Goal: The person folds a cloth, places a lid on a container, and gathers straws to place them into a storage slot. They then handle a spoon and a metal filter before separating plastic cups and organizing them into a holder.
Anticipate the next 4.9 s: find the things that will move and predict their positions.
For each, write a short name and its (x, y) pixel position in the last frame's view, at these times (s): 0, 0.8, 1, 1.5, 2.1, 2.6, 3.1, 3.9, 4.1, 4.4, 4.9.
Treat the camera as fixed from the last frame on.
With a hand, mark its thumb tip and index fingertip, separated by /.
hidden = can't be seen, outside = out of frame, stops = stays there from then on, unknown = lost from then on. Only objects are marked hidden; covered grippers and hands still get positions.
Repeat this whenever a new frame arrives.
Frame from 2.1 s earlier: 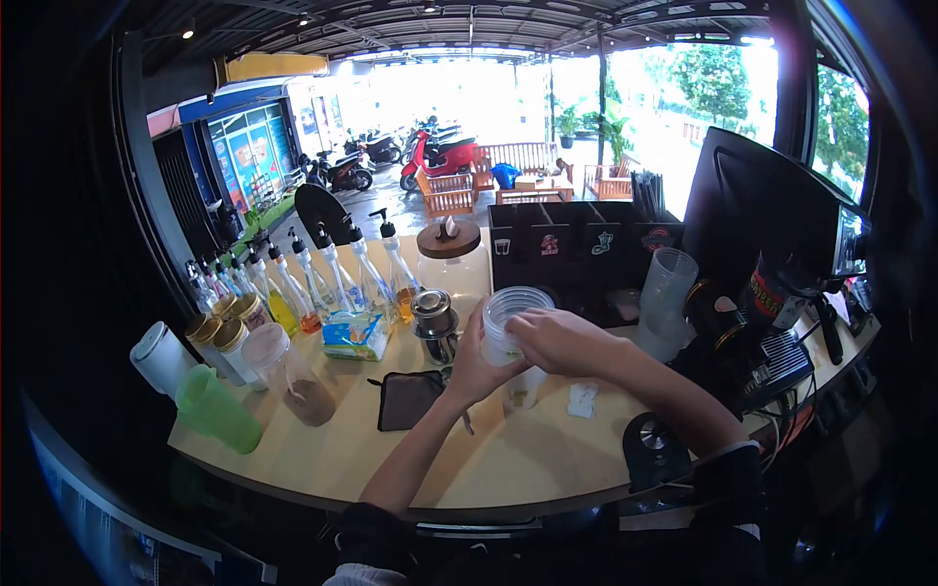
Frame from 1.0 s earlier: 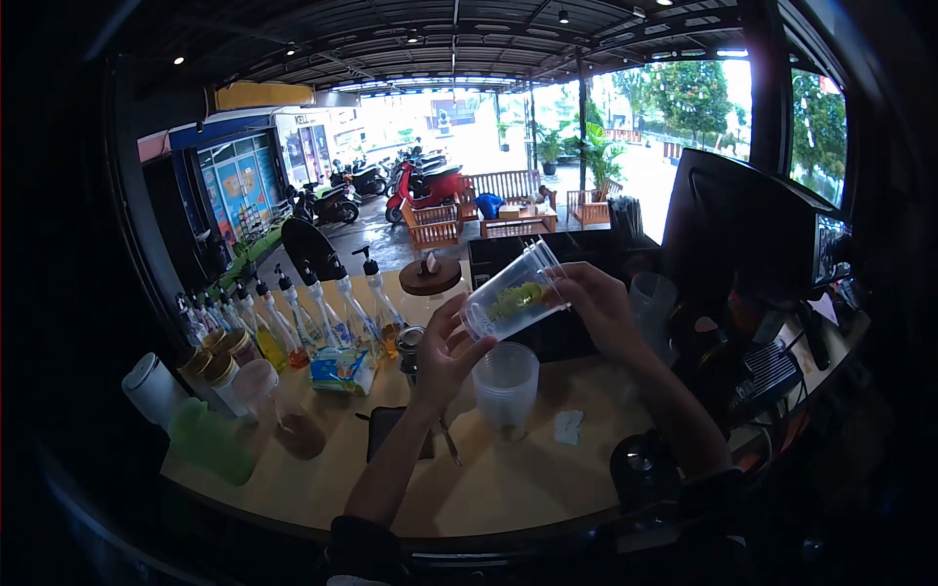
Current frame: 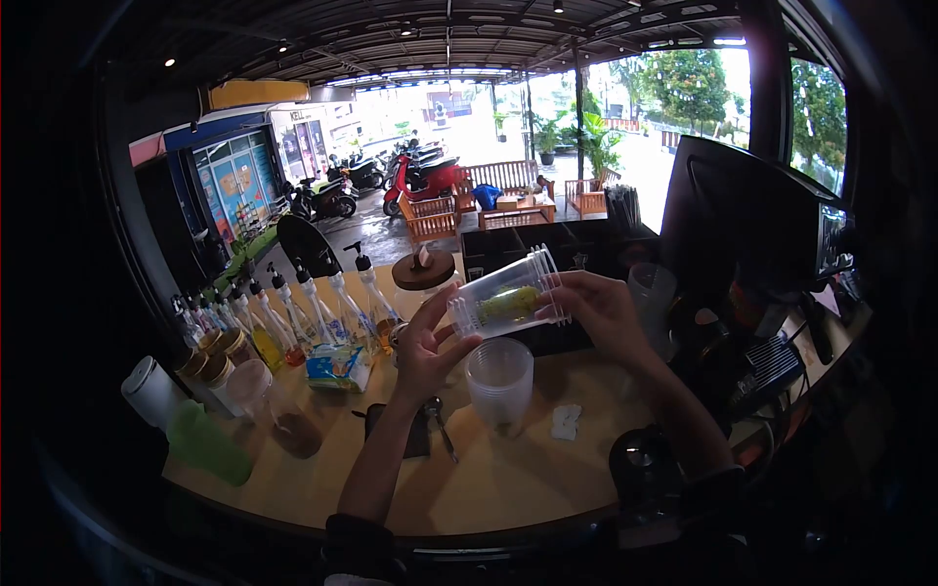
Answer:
stack of clear plastic cups: (509, 296) (506, 300) (506, 302) (504, 304) (485, 279) (493, 246) (482, 210) (488, 243) (488, 252) stops
left hand: (478, 337)/(452, 281) (478, 337)/(454, 287) (477, 339)/(454, 289) (476, 340)/(453, 287) (476, 287)/(425, 239) (503, 274)/(448, 195) (441, 288)/(401, 237) (435, 309)/(402, 267) (430, 312)/(397, 270) (427, 321)/(394, 279) (476, 385)/(444, 325)
right hand: (556, 287)/(541, 278) (551, 297)/(540, 285) (551, 298)/(540, 291) (550, 307)/(538, 289) (547, 290)/(550, 264) (493, 266)/(479, 207) (481, 205)/(482, 167) (480, 249)/(488, 227) (488, 257)/(494, 240) (488, 259)/(488, 239) (478, 305)/(485, 303)

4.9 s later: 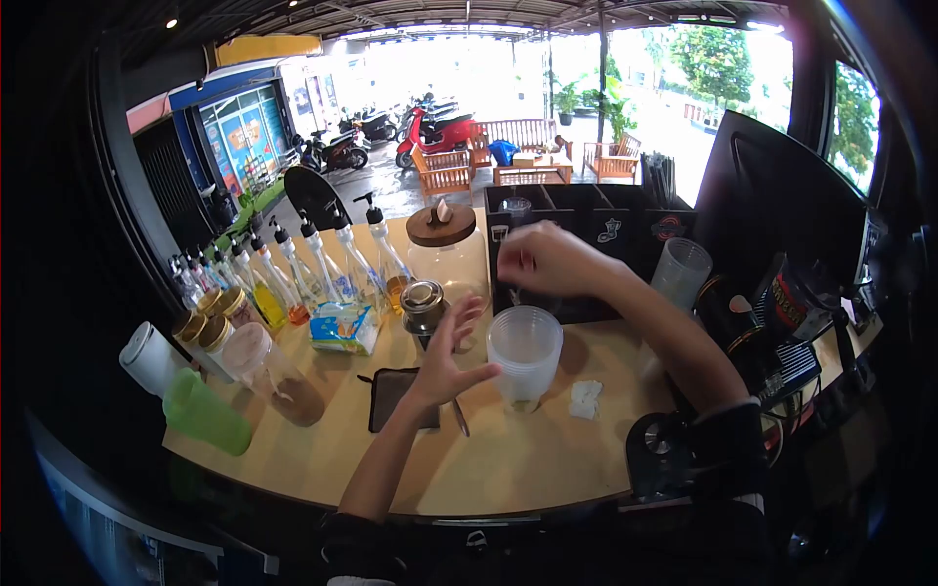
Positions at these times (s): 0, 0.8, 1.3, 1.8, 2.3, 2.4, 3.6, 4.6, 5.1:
stack of clear plastic cups: (525, 349) (519, 340) (537, 279) (535, 292) (535, 294) (537, 296) (585, 211) (567, 200) (569, 203)
left hand: (498, 359)/(465, 289) (533, 382)/(499, 298) (521, 353)/(478, 274) (514, 333)/(486, 268) (511, 330)/(482, 267) (512, 330)/(487, 267) (596, 254)/(545, 145) (491, 291)/(469, 247) (484, 298)/(469, 264)
right hand: (506, 270)/(513, 267) (538, 375)/(530, 358) (586, 291)/(586, 278) (602, 295)/(582, 284) (601, 305)/(581, 297) (600, 306)/(580, 296) (583, 226)/(595, 158) (561, 210)/(573, 193) (565, 195)/(578, 188)

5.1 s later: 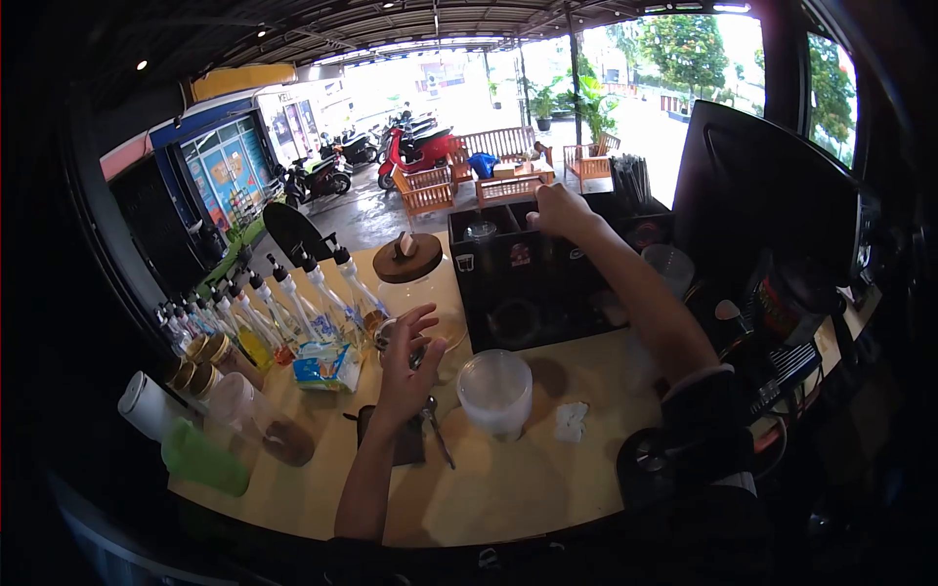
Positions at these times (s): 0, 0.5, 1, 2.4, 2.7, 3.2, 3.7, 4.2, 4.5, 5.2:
stack of clear plastic cups: (495, 390) (488, 388) (484, 388) (501, 359) (497, 362) (486, 350) (472, 309) (481, 195) (474, 196) (475, 220)
left hand: (445, 339)/(428, 303) (506, 427)/(473, 347) (508, 426)/(488, 364) (483, 399)/(445, 330) (478, 401)/(438, 330) (455, 366)/(445, 330) (482, 326)/(409, 245) (432, 322)/(386, 267) (411, 338)/(375, 294) (428, 347)/(394, 304)
right hand: (528, 215)/(543, 205) (515, 421)/(502, 401) (519, 413)/(511, 409) (562, 367)/(537, 360) (558, 367)/(531, 361) (541, 375)/(519, 358) (508, 345)/(524, 256) (480, 195)/(491, 135) (455, 184)/(462, 143) (457, 229)/(473, 203)

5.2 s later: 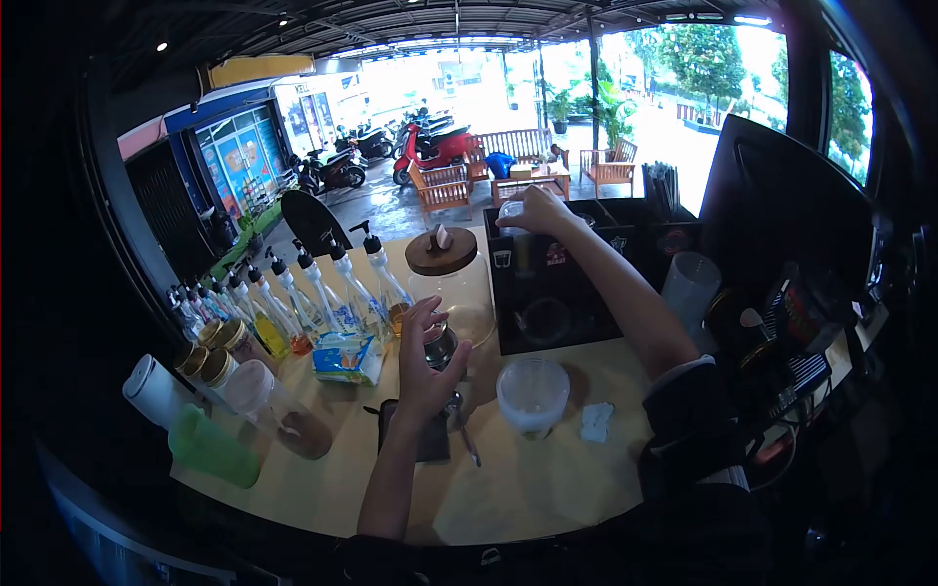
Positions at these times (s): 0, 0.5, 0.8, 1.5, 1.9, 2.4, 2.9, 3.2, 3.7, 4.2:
stack of clear plastic cups: hidden hidden (532, 396) (525, 389) (526, 390) (534, 387) (534, 373) (543, 322) (538, 337) (542, 336)
left hand: (470, 341)/(437, 295) (479, 375)/(450, 329) (529, 428)/(497, 355) (545, 425)/(524, 367) (545, 426)/(526, 367) (543, 429)/(524, 363) (538, 424)/(514, 363) (538, 406)/(482, 327) (521, 381)/(481, 308) (523, 364)/(490, 302)
right hand: (497, 225)/(511, 200) (499, 218)/(514, 205) (503, 340)/(514, 332) (552, 422)/(548, 411) (552, 426)/(546, 410) (537, 427)/(543, 405) (550, 406)/(544, 389) (588, 332)/(589, 309) (606, 332)/(580, 320) (603, 340)/(585, 329)

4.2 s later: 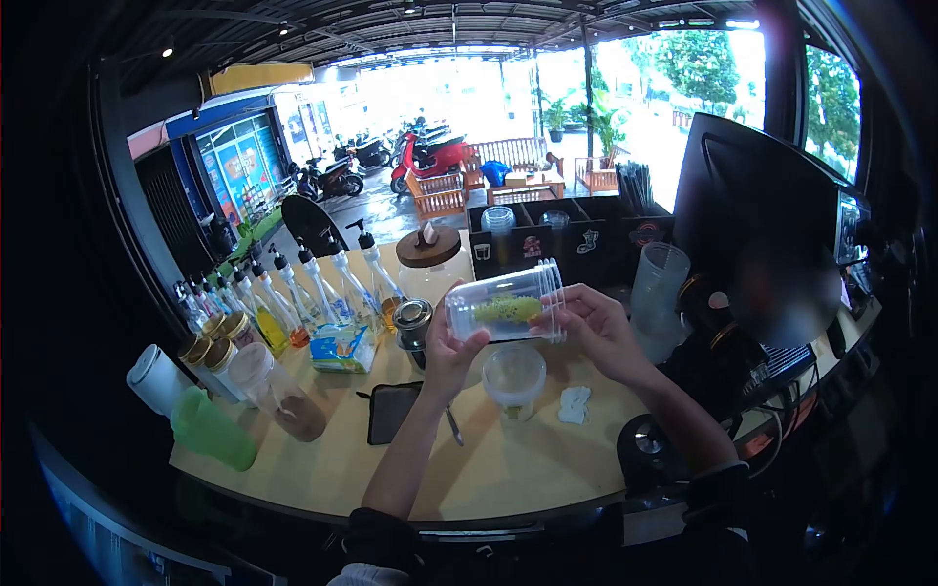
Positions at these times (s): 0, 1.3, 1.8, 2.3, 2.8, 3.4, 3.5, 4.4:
stack of clear plastic cups: (506, 306) (553, 200) (550, 214) stops
stack of clear plastic cups: hidden hidden hidden (514, 374) (507, 376) (512, 373) (513, 370) (518, 320)
right hand: (558, 308)/(543, 300) (543, 206)/(541, 174) (543, 225)/(545, 198) (514, 318)/(517, 313) (531, 403)/(526, 390) (529, 407)/(525, 391) (527, 404)/(525, 387) (555, 320)/(556, 318)

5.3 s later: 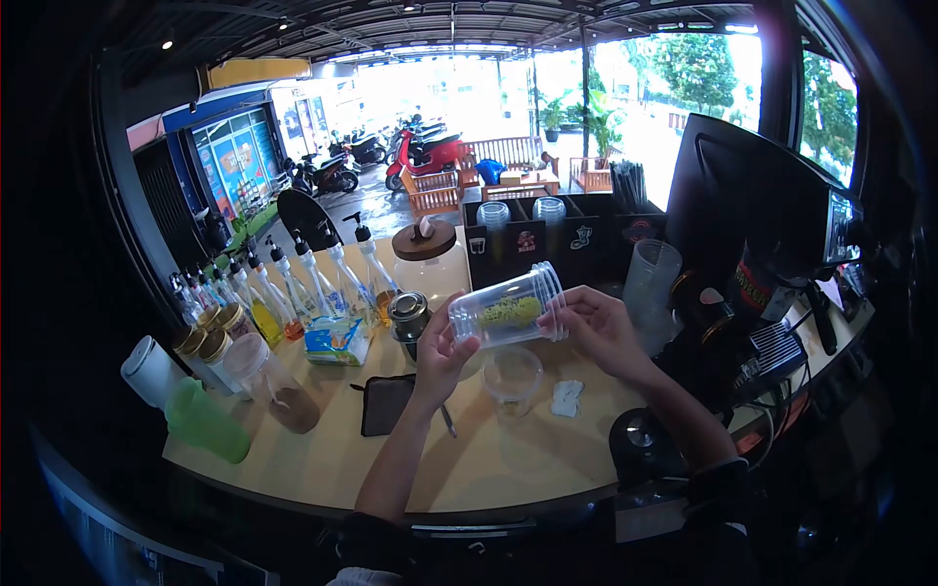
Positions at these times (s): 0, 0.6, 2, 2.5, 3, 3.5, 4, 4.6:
stack of clear plastic cups: (509, 309) (501, 305) (490, 191) (486, 206) (492, 211) stops
stack of clear plastic cups: (513, 381) (513, 381) (513, 381) (513, 381) (513, 381) (511, 359) (509, 332) (513, 329)
left hand: (477, 337)/(460, 290) (476, 324)/(459, 283) (448, 309)/(415, 260) (450, 315)/(424, 270) (460, 349)/(444, 311) (465, 347)/(466, 332) (477, 325)/(476, 309) (502, 323)/(484, 299)
right hand: (559, 310)/(549, 304) (551, 315)/(543, 307) (469, 178)/(479, 149) (472, 218)/(483, 190) (477, 233)/(487, 232) (536, 364)/(532, 358) (551, 341)/(539, 333) (553, 345)/(543, 334)

